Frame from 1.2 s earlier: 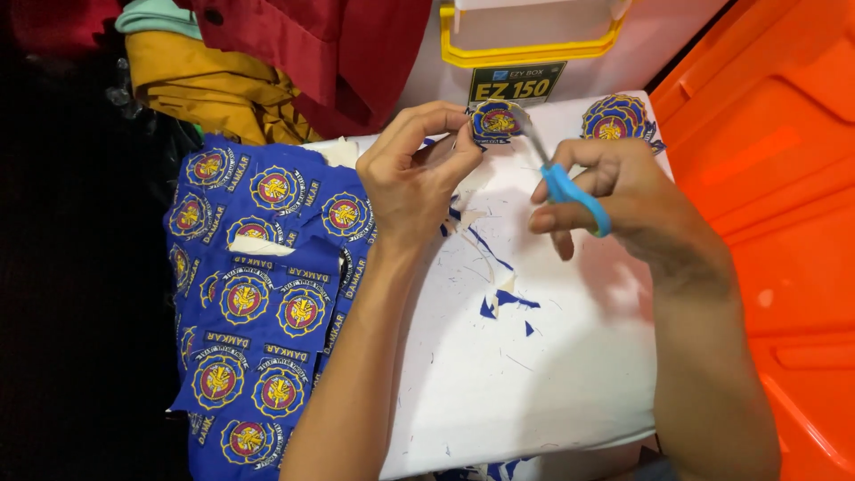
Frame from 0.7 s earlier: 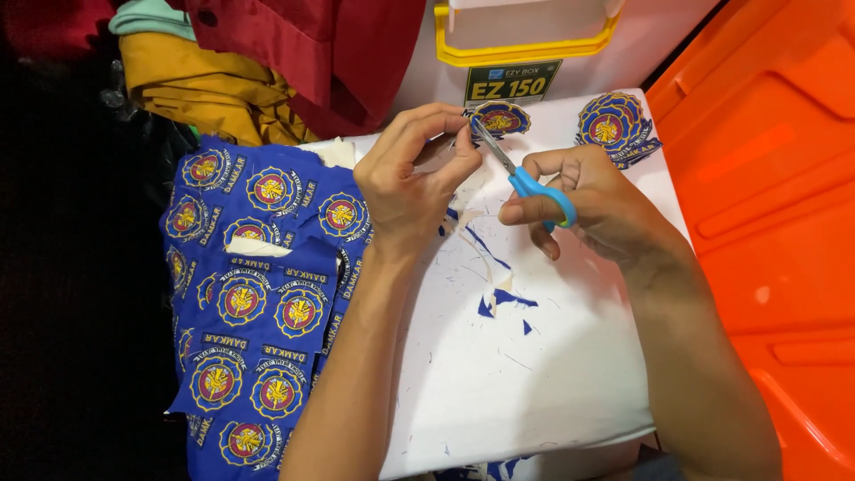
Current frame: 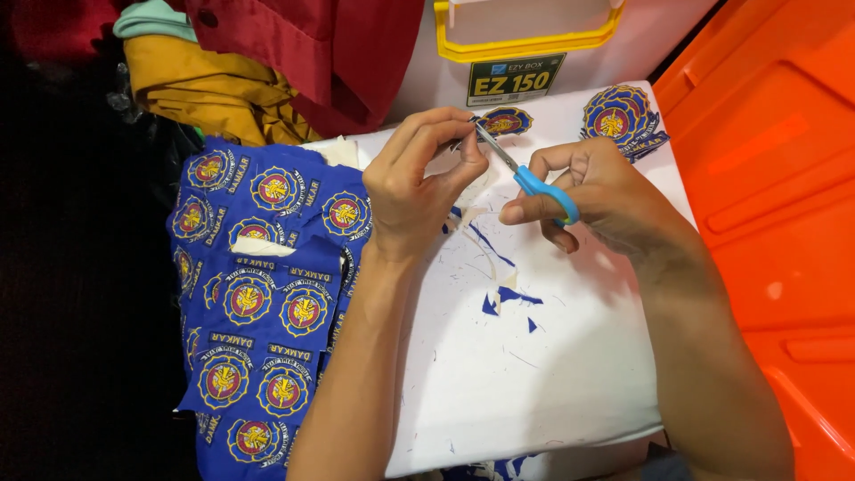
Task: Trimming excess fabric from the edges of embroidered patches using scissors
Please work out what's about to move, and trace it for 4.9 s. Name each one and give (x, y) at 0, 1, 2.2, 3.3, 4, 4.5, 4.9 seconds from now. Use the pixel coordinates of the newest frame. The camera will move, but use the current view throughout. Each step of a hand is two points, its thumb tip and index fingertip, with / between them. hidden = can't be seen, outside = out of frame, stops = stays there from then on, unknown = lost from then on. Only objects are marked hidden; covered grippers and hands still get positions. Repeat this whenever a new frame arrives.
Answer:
blue-handled scissors: (524, 175) (587, 101) (582, 123) (523, 169) (519, 168) (509, 164) (506, 163)
embroidered DAMKAR patch: (501, 123) (504, 123) (490, 119) (476, 107) (472, 107) (469, 100) (472, 93)
left hand: (469, 128)/(469, 130) (473, 126)/(468, 120) (482, 139)/(475, 117) (482, 129)/(468, 100) (466, 116)/(462, 102) (446, 99)/(453, 85) (452, 98)/(463, 95)
right hand: (511, 222)/(526, 217) (529, 151)/(580, 120) (552, 172)/(564, 150) (510, 205)/(524, 203) (510, 206)/(511, 203) (529, 195)/(489, 203) (507, 204)/(484, 194)

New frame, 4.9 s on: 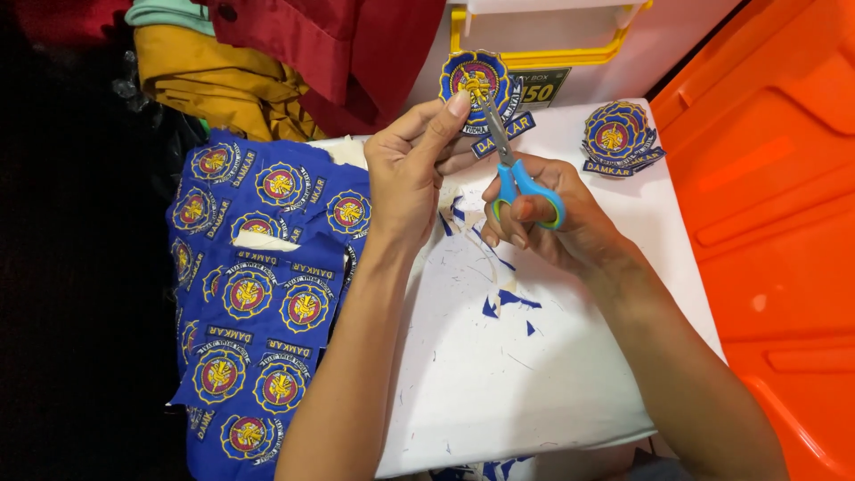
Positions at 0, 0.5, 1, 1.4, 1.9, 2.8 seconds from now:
blue-handled scissors: (510, 167) (590, 119) (606, 112) (633, 111) (607, 121) (578, 129)
embroidered DAMKAR patch: (480, 99) (494, 106) (537, 139) (550, 135) (537, 136) (528, 144)
left hand: (461, 102)/(470, 101) (480, 104)/(487, 99) (518, 138)/(511, 123) (563, 176)/(529, 196) (523, 154)/(529, 135) (524, 155)/(524, 145)
right hand: (510, 206)/(486, 196) (542, 150)/(565, 128) (546, 130)/(577, 111) (575, 126)/(590, 116) (544, 148)/(579, 125) (537, 157)/(578, 136)

